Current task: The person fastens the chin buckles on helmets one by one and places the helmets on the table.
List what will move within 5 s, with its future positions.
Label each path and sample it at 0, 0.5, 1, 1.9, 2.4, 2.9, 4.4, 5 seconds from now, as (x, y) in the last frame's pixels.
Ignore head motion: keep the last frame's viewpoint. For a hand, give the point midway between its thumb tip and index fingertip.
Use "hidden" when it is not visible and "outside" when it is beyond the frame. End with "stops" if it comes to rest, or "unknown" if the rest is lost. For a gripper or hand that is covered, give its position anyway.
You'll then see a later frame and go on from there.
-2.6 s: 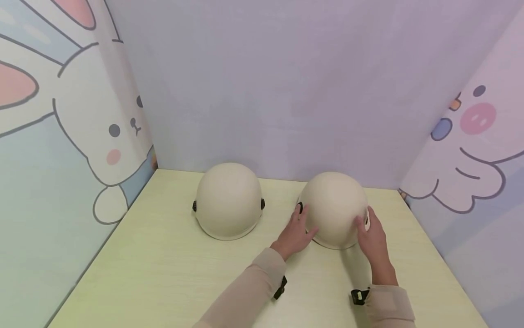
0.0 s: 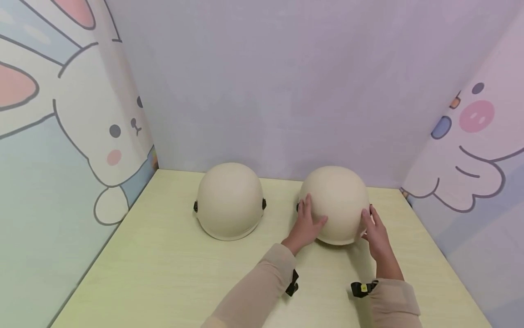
cream helmet with chin strap: (334, 205) (335, 203) (336, 202) (337, 202) (337, 203) (337, 204) (329, 206) (316, 202)
left hand: (319, 206) (317, 203) (314, 204) (313, 208) (313, 212) (314, 216) (314, 201) (301, 193)
right hand: (374, 209) (374, 204) (373, 198) (372, 192) (366, 187) (360, 185) (351, 188) (359, 197)

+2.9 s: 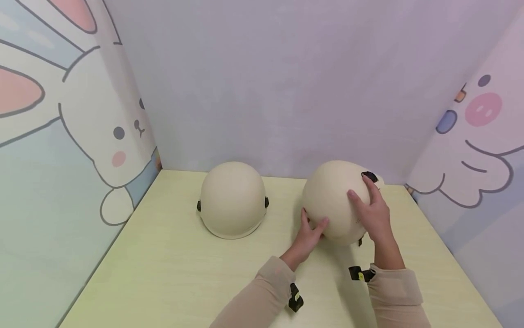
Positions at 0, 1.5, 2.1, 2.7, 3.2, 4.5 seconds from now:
cream helmet with chin strap: (339, 201) (332, 203) (318, 200) (315, 199) (314, 201) (317, 216)
left hand: (317, 214) (316, 199) (303, 191) (299, 180) unknown
right hand: (362, 182) (354, 186) (362, 195) (350, 213) (345, 218) (361, 212)

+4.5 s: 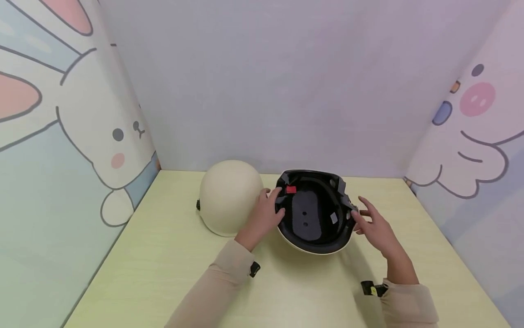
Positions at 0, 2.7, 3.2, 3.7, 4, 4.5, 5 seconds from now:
left hand: (283, 200) (294, 195) (294, 195) (293, 195) (294, 194) stops

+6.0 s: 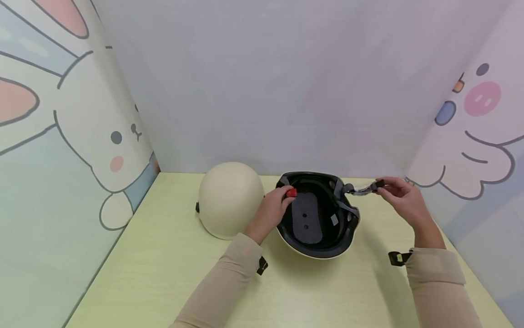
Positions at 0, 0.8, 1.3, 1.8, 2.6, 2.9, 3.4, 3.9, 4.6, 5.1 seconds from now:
right hand: (380, 188) (347, 188) (332, 191) (322, 196) (311, 201) (310, 201) (306, 203) (308, 201) (319, 199) (343, 191)

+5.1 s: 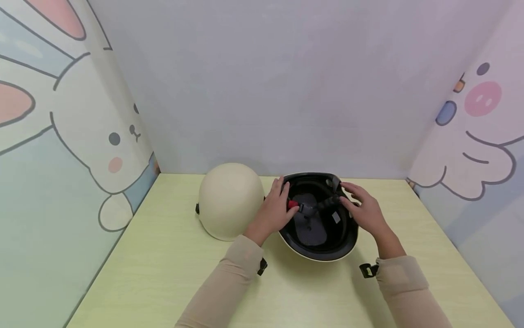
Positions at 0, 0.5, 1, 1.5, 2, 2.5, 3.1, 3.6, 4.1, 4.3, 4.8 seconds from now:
left hand: (294, 196) (291, 200) (290, 205) (294, 213) (294, 215) (294, 216) (295, 216) (294, 217) (306, 207) (320, 196) (344, 193)
right hand: (344, 192) (349, 192) (351, 188) (342, 183) (334, 180) (337, 180) (366, 191) (361, 198) (359, 196) stops

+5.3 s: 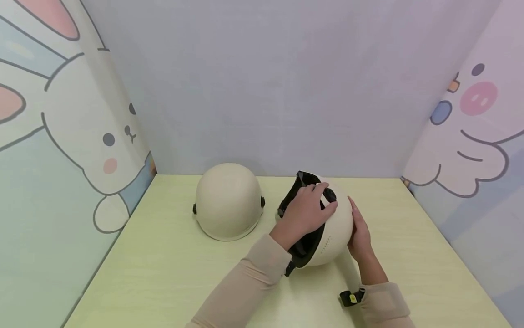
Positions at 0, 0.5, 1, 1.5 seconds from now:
cream helmet with chin strap: (316, 220) (316, 218) (331, 216) (327, 215)
left hand: (334, 194) (336, 196) (333, 190) (317, 189)
right hand: (355, 202) (352, 205) (364, 189) (355, 181)

